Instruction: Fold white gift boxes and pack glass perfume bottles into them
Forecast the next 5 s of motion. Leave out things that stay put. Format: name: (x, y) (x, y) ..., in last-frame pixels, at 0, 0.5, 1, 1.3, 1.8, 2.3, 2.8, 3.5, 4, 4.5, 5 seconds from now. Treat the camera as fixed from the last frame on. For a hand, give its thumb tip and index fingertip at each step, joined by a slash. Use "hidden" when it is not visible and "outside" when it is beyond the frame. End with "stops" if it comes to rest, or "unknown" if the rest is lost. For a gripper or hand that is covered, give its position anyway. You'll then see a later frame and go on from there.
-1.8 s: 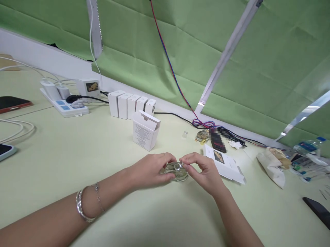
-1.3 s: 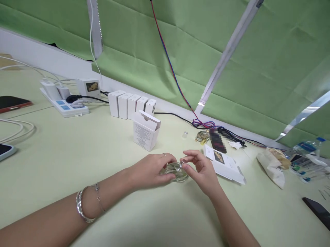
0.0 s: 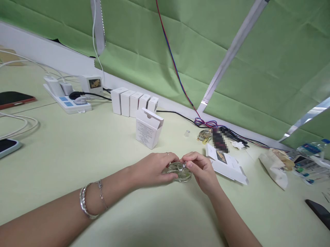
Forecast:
glass perfume bottle: (179, 172) (179, 172) (179, 172) (178, 171) (179, 171) (178, 170) (174, 168) (173, 168) (174, 168) (175, 166) (176, 166)
left hand: (174, 175)/(177, 166) (175, 174)/(177, 166) (175, 175)/(178, 166) (175, 174)/(177, 167) (175, 175)/(178, 167) (174, 174)/(176, 165) (177, 169)/(182, 161) (174, 172)/(185, 161) (175, 172)/(186, 160) (176, 169)/(188, 159) (176, 168)/(187, 158)
right hand: (187, 162)/(185, 162) (186, 163)/(184, 163) (187, 163)/(184, 163) (187, 162)/(184, 163) (187, 162)/(185, 163) (183, 171)/(184, 150) (169, 176)/(168, 163) (170, 175)/(168, 163) (170, 175)/(169, 165) (170, 175)/(169, 164) (170, 174)/(168, 162)

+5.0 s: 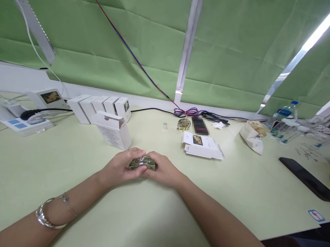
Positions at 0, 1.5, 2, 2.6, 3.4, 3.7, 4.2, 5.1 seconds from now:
glass perfume bottle: (143, 163) (143, 163) (143, 163) (143, 163) (145, 164) (147, 163) (145, 165) (174, 144)
white printed gift box: (114, 132) (114, 132) (114, 132) (114, 132) (114, 132) (114, 132) (124, 138) (149, 164)
left hand: (143, 166)/(147, 153) (143, 164)/(150, 153) (143, 164)/(148, 153) (142, 164)/(149, 155) (107, 148)/(129, 131) (105, 145)/(95, 128) (108, 134)/(105, 124) (129, 166)/(137, 167)
right hand: (139, 173)/(138, 162) (139, 172)/(139, 161) (140, 172)/(140, 163) (139, 173)/(139, 164) (142, 170)/(143, 162) (149, 173)/(147, 156) (148, 166)/(147, 156) (175, 155)/(183, 135)

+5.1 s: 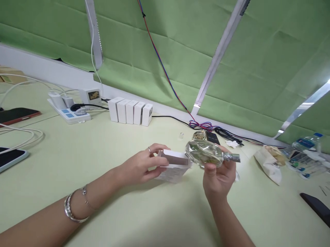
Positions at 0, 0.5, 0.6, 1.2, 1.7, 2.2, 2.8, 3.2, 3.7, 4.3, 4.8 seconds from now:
glass perfume bottle: (207, 154) (199, 163) (186, 163) (178, 163) hidden hidden hidden hidden hidden hidden hidden
small clear bottle cap: (181, 135) (181, 135) (181, 135) (181, 135) (181, 135) (181, 135) (180, 145) (181, 162) (176, 164) hidden hidden
left hand: (160, 166)/(168, 168) (163, 170)/(173, 154) (164, 171)/(173, 155) (165, 171)/(172, 156) (162, 170)/(170, 170) (164, 170)/(170, 172) (160, 172)/(168, 176) (162, 172)/(169, 175) (160, 171)/(168, 175) (160, 168)/(167, 171) (162, 162)/(168, 161)
right hand: (210, 164)/(214, 147) (201, 172)/(208, 153) (194, 170)/(199, 153) (186, 168)/(185, 149) (184, 172)/(171, 170) (202, 131)/(195, 128) (181, 139)/(182, 142) (187, 167)/(185, 167) (178, 170)/(173, 170) (171, 178)/(174, 170) (193, 166)/(197, 160)

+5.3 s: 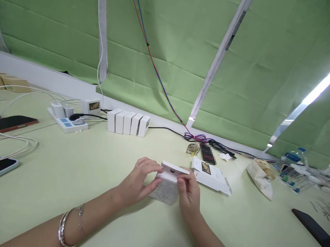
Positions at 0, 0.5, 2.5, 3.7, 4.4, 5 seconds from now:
white printed gift box: (168, 185) (166, 186) (155, 134) (151, 128) stops
white gift box with picture: (211, 176) (211, 176) (211, 176) (217, 175) (162, 160) (158, 181)
left hand: (157, 177)/(162, 170) (157, 175)/(161, 167) (156, 136)/(162, 123) (218, 171)/(220, 158) (154, 169)/(165, 146) (150, 192)/(163, 168)
right hand: (180, 178)/(177, 181) (183, 181)/(179, 177) (161, 193)/(160, 170) (163, 187)/(163, 178) (170, 184)/(167, 181) (167, 195)/(168, 172)

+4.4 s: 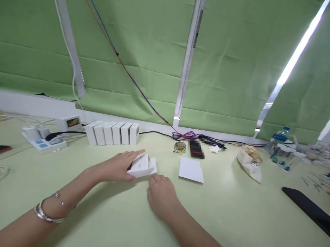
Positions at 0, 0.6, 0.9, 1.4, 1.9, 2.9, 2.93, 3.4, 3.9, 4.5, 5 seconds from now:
white gift box with picture: (141, 166) (135, 188) (135, 189) (132, 187) (131, 187) (126, 187) (126, 189) (156, 162) (147, 168) (143, 168) (143, 168)
plain white cardboard insert: (191, 170) (191, 170) (191, 170) (191, 170) (191, 170) (191, 170) (191, 170) (191, 170) (191, 170) (197, 155) (110, 220)
left hand: (132, 177)/(144, 152) (127, 202)/(143, 173) (128, 202)/(144, 174) (128, 203)/(144, 174) (129, 203)/(144, 174) (129, 201)/(145, 174) (129, 203)/(145, 175) (131, 173)/(132, 152) (134, 187)/(140, 168) (133, 188)/(141, 171) (126, 163)/(130, 163)
right hand: (151, 189)/(149, 186) (146, 201)/(149, 177) (151, 194)/(152, 176) (145, 194)/(151, 174) (151, 203)/(151, 187) (140, 207)/(145, 178) (140, 208)/(145, 177) (160, 182)/(171, 158) (158, 187)/(164, 167) (189, 160)/(203, 147) outside/(113, 203)

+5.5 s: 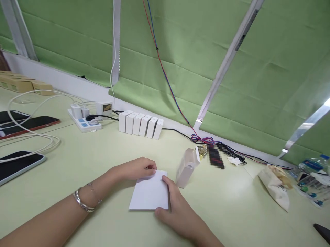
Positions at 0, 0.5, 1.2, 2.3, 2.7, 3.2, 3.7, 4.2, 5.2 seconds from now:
white gift box with picture: (187, 167) (187, 167) (187, 167) (187, 167) (187, 167) (187, 167) (187, 167) (190, 164) (174, 179)
plain white cardboard insert: (150, 191) (149, 195) (149, 188) (155, 185) (157, 189) (159, 172) (162, 168) (160, 159) (161, 164)
left hand: (155, 171)/(154, 177) (155, 175)/(156, 182) (151, 165)/(156, 170) (145, 204)/(162, 179) (149, 209)/(164, 184) (145, 186)/(163, 146) (162, 197)/(173, 180) (163, 181)/(170, 166) (166, 194)/(176, 174)
right hand: (159, 214)/(164, 179) (156, 227)/(159, 178) (159, 213)/(164, 180) (163, 203)/(168, 178) (162, 207)/(167, 173) (163, 197)/(173, 172) (163, 196)/(177, 170) (182, 174)/(192, 155) (164, 204)/(175, 162)

